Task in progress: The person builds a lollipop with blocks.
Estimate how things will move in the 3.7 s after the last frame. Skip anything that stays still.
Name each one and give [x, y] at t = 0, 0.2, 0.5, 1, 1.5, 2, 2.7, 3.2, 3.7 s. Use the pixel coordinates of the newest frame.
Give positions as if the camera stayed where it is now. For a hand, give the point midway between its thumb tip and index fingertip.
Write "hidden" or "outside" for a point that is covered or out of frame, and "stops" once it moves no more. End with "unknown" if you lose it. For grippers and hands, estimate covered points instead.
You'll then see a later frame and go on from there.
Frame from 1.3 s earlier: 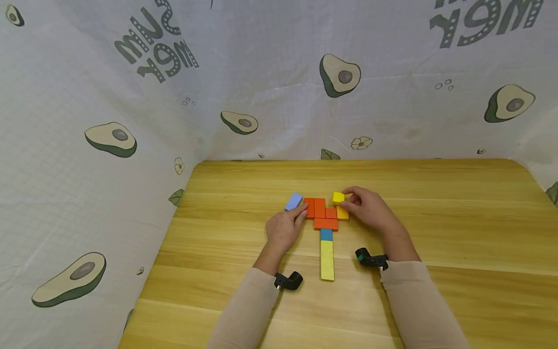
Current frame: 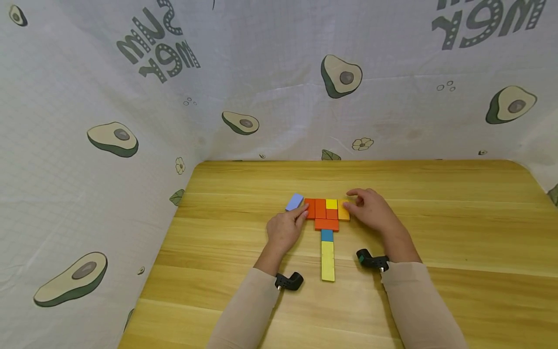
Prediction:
lavender-blue rectangular block: [295, 203] [295, 203] [295, 203] [295, 203] [295, 203] [295, 203] [294, 203] [300, 196] [324, 187]
left hand: [319, 209] [319, 209] [319, 210] [319, 210] [320, 210] [319, 209] [301, 211] [307, 202] [329, 190]

